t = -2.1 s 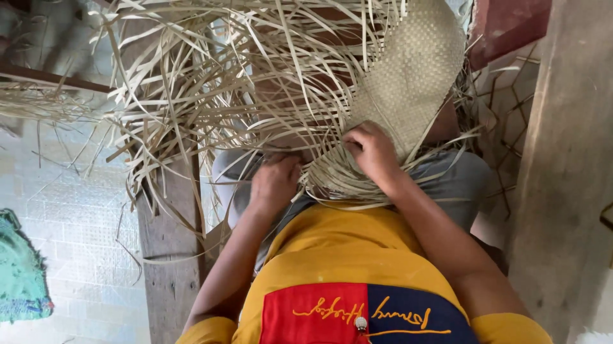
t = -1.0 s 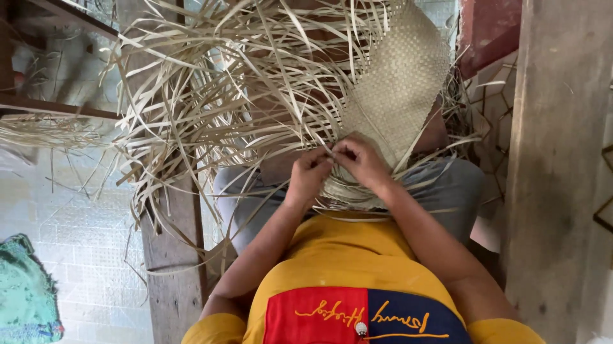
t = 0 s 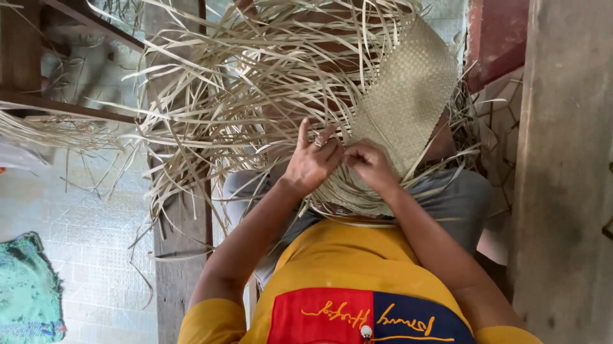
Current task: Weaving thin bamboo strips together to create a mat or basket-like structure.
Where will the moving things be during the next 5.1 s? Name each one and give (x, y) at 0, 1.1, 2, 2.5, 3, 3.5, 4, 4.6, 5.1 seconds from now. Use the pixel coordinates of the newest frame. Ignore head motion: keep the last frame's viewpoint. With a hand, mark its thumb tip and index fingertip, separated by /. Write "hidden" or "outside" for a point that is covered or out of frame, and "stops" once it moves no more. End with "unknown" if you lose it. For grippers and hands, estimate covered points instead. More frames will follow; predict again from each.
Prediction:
left hand: (344, 151)/(343, 145) (287, 151)/(281, 145) (311, 182)/(308, 178) (317, 174)/(315, 171) (318, 178)/(316, 174) (318, 170)/(316, 169) (319, 174)/(322, 170) (312, 177)/(316, 172) (314, 180)/(313, 178)
right hand: (345, 156)/(344, 153) (335, 164)/(336, 162) (353, 151)/(358, 147) (354, 149)/(359, 149) (353, 149)/(361, 148) (353, 151)/(361, 148) (325, 169)/(325, 164) (363, 150)/(360, 140) (362, 138)/(370, 140)

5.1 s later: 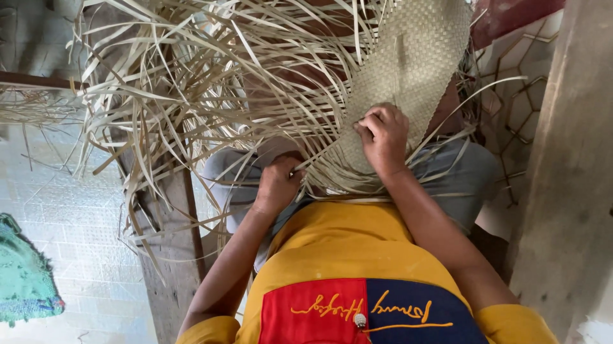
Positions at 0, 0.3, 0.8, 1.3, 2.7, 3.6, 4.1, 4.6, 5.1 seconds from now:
partly woven bamboo mat with loose strip ends: (383, 88) (384, 90) (384, 90) (384, 93) (378, 105) (381, 105) (383, 104) (382, 96) (384, 103)
left hand: (304, 169)/(302, 166) (305, 164)/(306, 160) (306, 168)/(307, 163) (306, 163)/(310, 161) (312, 169)/(315, 166) (315, 167)/(314, 166) (314, 154)/(315, 155) (318, 155)/(315, 149) (316, 150)/(316, 157)
right hand: (356, 122)/(365, 124) (354, 126)/(363, 129) (355, 123)/(364, 127) (354, 128)/(363, 130) (327, 181)/(331, 180) (319, 164)/(318, 161) (320, 126)/(317, 109) (318, 152)/(321, 147) (334, 169)/(343, 159)

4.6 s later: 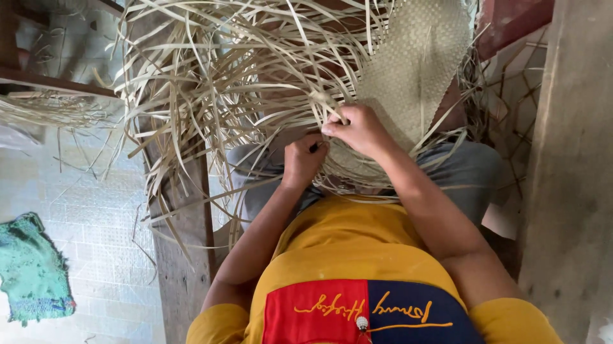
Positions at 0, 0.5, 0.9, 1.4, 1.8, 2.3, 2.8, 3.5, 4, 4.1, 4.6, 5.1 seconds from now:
left hand: (328, 145)/(326, 139) (326, 140)/(326, 148) (323, 147)/(322, 152) (331, 147)/(324, 158) (328, 145)/(320, 152) (329, 141)/(333, 145) (333, 148)/(325, 149) (334, 149)/(324, 163) (336, 140)/(333, 148) (338, 142)/(332, 141) (332, 141)/(331, 136) (341, 150)/(333, 153)
right hand: (327, 139)/(330, 134) (342, 147)/(351, 140) (335, 160)/(339, 161) (334, 122)/(342, 121) (340, 142)/(352, 139) (345, 147)/(359, 146) (343, 152)/(343, 156) (332, 139)/(341, 133) (340, 161)/(346, 155) (340, 141)/(354, 135) (350, 152)/(349, 150) (355, 110)/(363, 111)

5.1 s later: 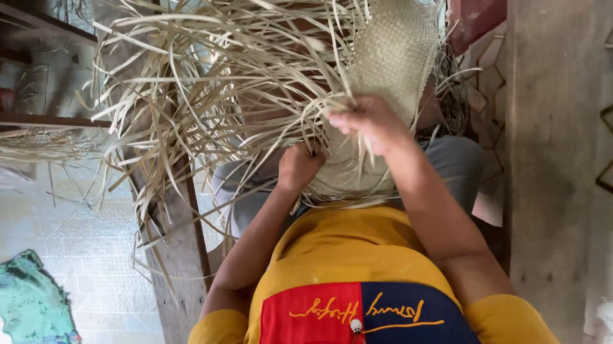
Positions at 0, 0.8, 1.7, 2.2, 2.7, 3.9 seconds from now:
left hand: (323, 157)/(317, 160) (321, 149)/(312, 156) (331, 151)/(325, 152) (331, 154)/(323, 162) (326, 143)/(319, 153) (301, 95)/(306, 100)
right hand: (327, 119)/(336, 118) (327, 172)/(348, 171) (330, 135)/(342, 146) (322, 137)/(341, 140) (340, 167)/(341, 152) (354, 180)/(356, 191)

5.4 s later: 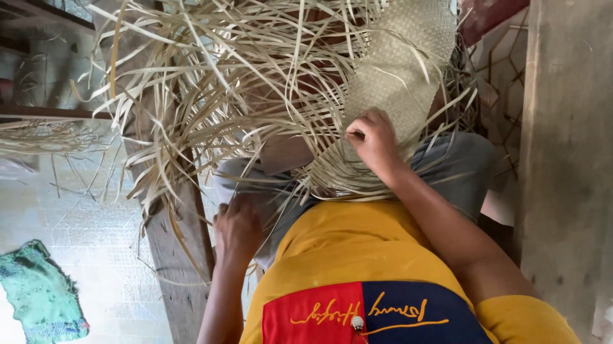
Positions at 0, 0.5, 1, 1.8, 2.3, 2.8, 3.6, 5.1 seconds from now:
left hand: (255, 214)/(254, 204) (318, 170)/(314, 172) (325, 156)/(330, 139) (315, 144)/(322, 138) (255, 138)/(257, 137) (305, 149)/(302, 144) (303, 163)/(300, 158) (309, 158)/(312, 154)
right hand: (346, 136)/(351, 131) (348, 141)/(349, 148) (331, 132)/(334, 128) (329, 144)/(329, 138) (327, 144)/(327, 140) (329, 142)/(329, 133) (346, 130)/(353, 125) (342, 132)/(349, 126)

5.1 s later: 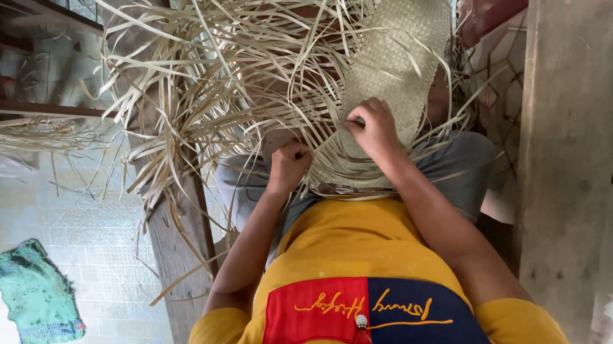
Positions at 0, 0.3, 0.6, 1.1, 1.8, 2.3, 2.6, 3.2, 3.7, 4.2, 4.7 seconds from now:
left hand: (309, 152)/(312, 148) (311, 157)/(313, 155) (311, 149)/(317, 152) (315, 154)/(320, 151) (319, 157)/(323, 153) (312, 154)/(317, 151) (316, 151)/(319, 152) (318, 147)/(319, 143) (327, 139)/(328, 136) (325, 150)/(322, 151) (323, 149)/(318, 156)
right hand: (342, 126)/(350, 120) (312, 144)/(316, 143) (328, 169)/(329, 165) (328, 164)/(335, 165) (324, 176)/(331, 172) (318, 150)/(317, 149) (317, 131)/(318, 135) (329, 160)/(333, 157) (335, 133)/(345, 144) (328, 136)/(328, 130) (329, 143)/(338, 140)

